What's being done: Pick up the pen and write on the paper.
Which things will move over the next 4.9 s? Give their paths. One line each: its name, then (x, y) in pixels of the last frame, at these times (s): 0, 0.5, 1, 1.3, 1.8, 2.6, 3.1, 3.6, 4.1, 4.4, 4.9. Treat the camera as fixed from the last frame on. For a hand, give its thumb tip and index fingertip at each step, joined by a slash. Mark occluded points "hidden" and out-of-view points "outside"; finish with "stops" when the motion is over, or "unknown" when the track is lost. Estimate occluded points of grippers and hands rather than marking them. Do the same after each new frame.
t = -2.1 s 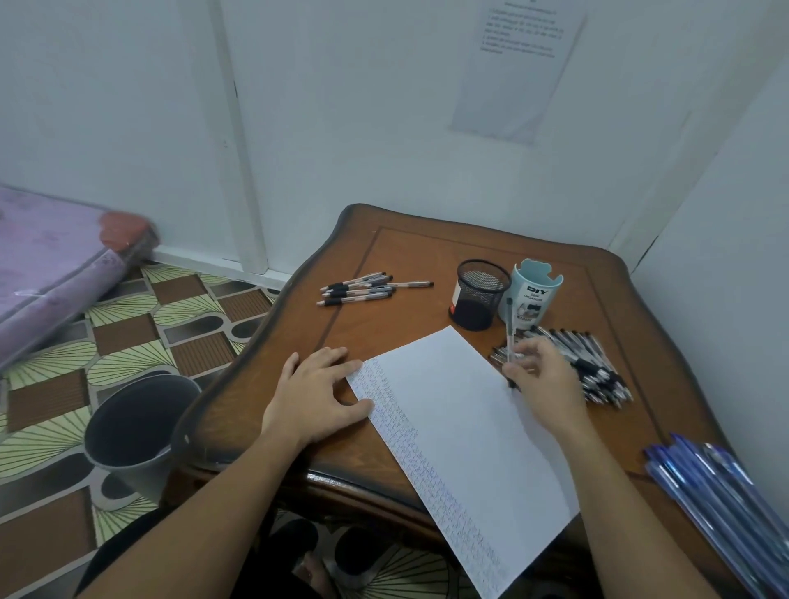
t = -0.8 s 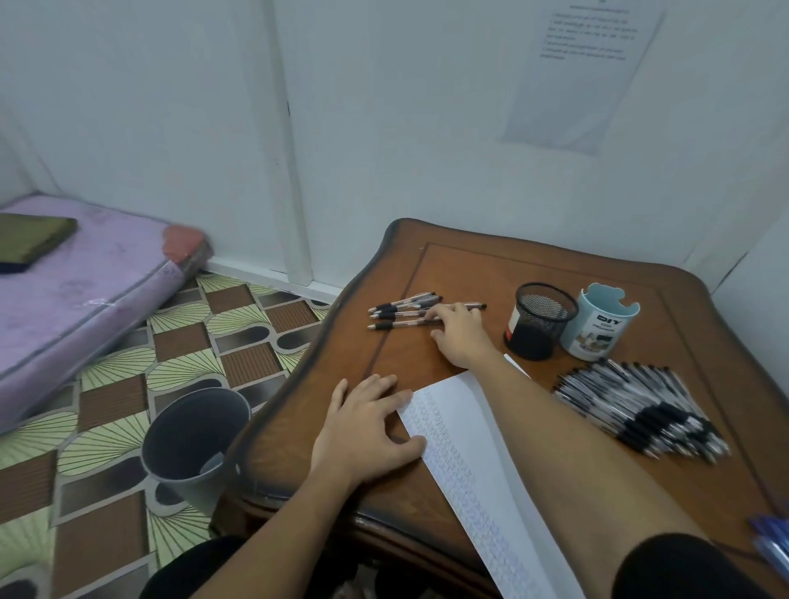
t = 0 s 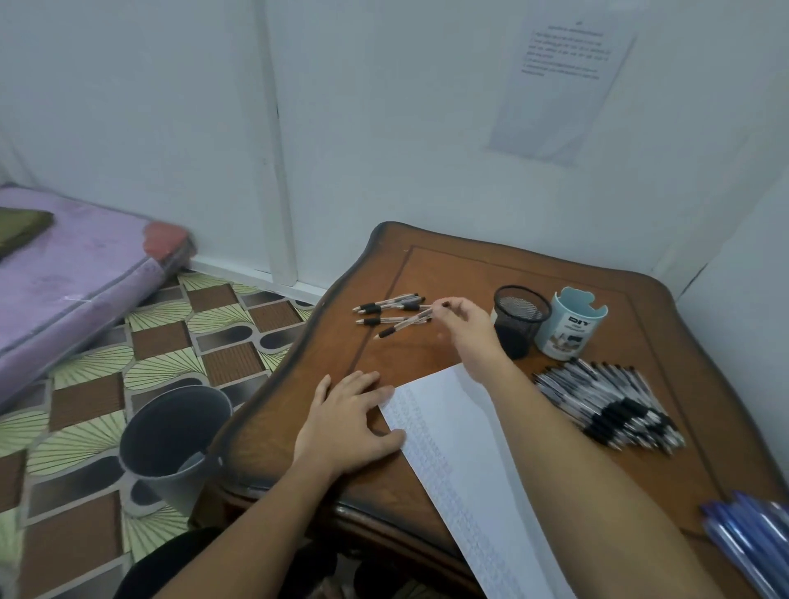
clear pen with black grip: (412, 321) (517, 386) (529, 431) (523, 460) (513, 462) (514, 463) (514, 460) (515, 460) (538, 434) (533, 427) (532, 424)
right hand: (436, 305)/(433, 304) (486, 331)/(497, 343) (488, 405)/(487, 421) (470, 456)/(462, 458) (467, 463)/(461, 473) (467, 460)/(460, 469) (468, 461)/(459, 470) (471, 460)/(464, 473) (504, 418)/(495, 411) (508, 420)/(538, 382) (518, 416)/(526, 382)

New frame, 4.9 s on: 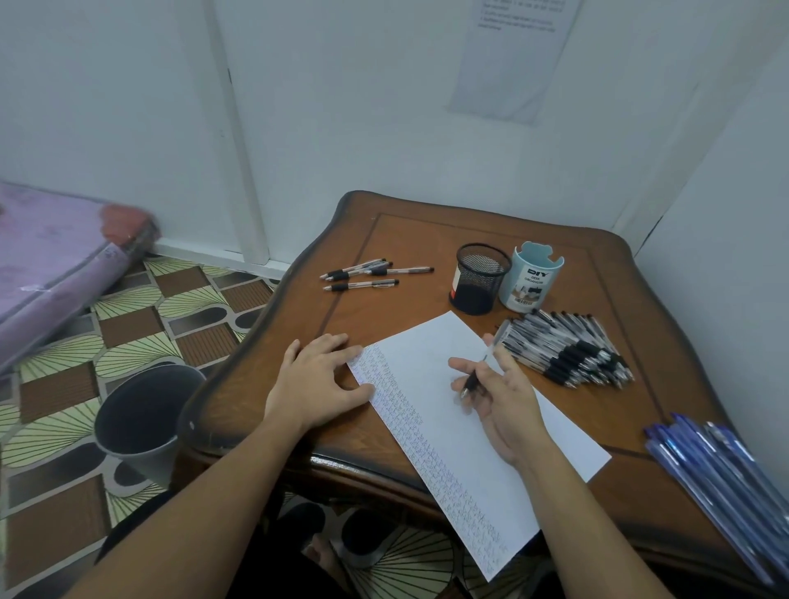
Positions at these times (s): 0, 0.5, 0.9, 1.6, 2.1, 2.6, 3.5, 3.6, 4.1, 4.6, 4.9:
clear pen with black grip: (483, 362) (535, 322) (560, 325) hidden hidden hidden hidden hidden hidden hidden hidden
clear pen with black grip: (361, 285) (361, 285) (361, 285) (360, 283) (431, 283) (467, 346) (468, 388) (467, 392) stops
right hand: (477, 361)/(485, 331) (557, 339)/(545, 332) (552, 340)/(548, 328) (391, 284)/(386, 274) (442, 256)/(441, 252) (471, 289)/(454, 312) (438, 403)/(432, 417) (437, 404)/(430, 413) (438, 410)/(432, 420) stops

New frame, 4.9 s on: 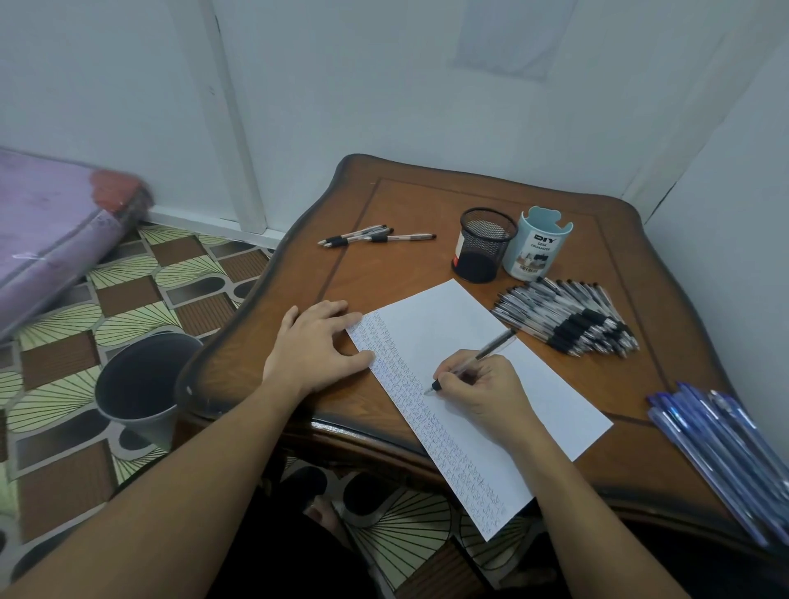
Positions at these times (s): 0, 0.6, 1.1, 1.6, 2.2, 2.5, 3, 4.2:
clear pen with black grip: (472, 361) (472, 361) (472, 358) (487, 334) (511, 290) (561, 297) hidden hidden
clear pen with black grip: (401, 237) (401, 237) (401, 237) (401, 237) (401, 237) (401, 237) (401, 237) (463, 243)
right hand: (441, 375)/(435, 387) (441, 374)/(435, 385) (444, 373)/(438, 385) (466, 340)/(486, 302) (518, 315)/(511, 298) (556, 327)/(541, 320) (427, 270)/(424, 257) (485, 207)/(477, 189)

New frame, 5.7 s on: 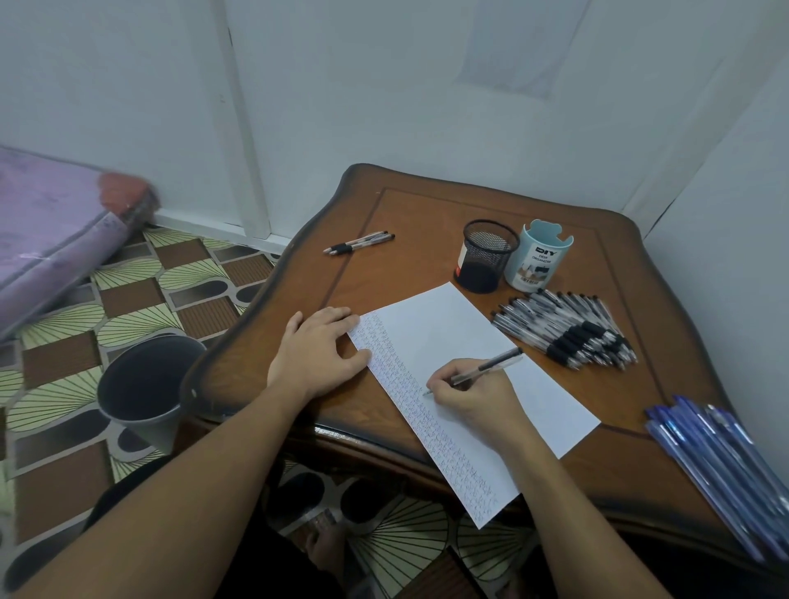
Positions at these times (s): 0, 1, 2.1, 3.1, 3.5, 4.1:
clear pen with black grip: (475, 372) (477, 373) (477, 373) (480, 342) (492, 334) (560, 307)
right hand: (433, 387)/(428, 391) (432, 386)/(427, 393) (435, 387)/(430, 394) (460, 339)/(491, 303) (488, 336)/(493, 313) (558, 332)/(546, 333)

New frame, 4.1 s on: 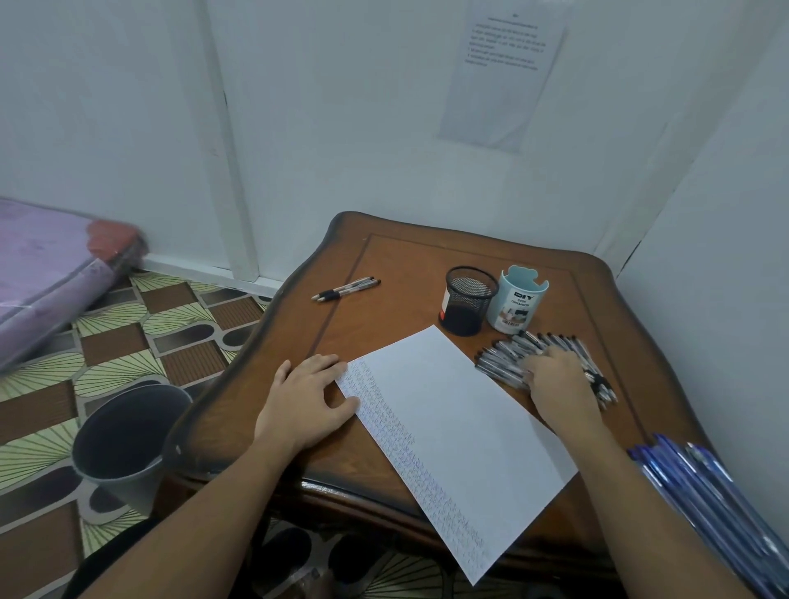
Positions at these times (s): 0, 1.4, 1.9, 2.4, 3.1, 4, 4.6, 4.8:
clear pen with black grip: (349, 290) (347, 296) (407, 311) (453, 361) (458, 406) (454, 414) stops
right hand: (539, 374)/(529, 375) (373, 292)/(376, 291) (420, 280)/(411, 268) (480, 317)/(432, 343) (423, 420)/(415, 427) (417, 430)/(409, 436) stops

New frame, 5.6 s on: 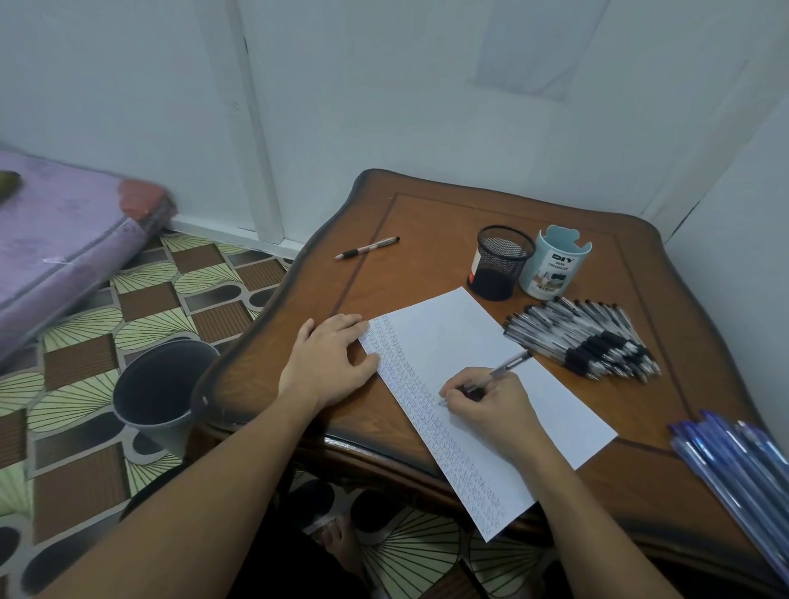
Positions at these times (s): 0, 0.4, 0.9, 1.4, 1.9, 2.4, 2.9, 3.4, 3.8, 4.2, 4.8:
clear pen with black grip: (487, 377) (511, 351) (497, 347) (548, 305) (570, 315) hidden hidden hidden hidden hidden hidden
clear pen with black grip: (367, 248) (367, 248) (367, 248) (367, 248) (367, 248) (367, 248) (364, 251) (446, 257) (486, 328) (477, 343) (496, 385)
right hand: (448, 394)/(439, 400) (478, 344)/(460, 364) (473, 349)/(493, 327) (553, 325)/(553, 303) (556, 304)/(552, 300) (396, 256)/(400, 239) (388, 245)/(388, 242) (452, 218)/(445, 211) (473, 284)/(468, 280) (498, 321)/(456, 340) (451, 386)/(440, 386)

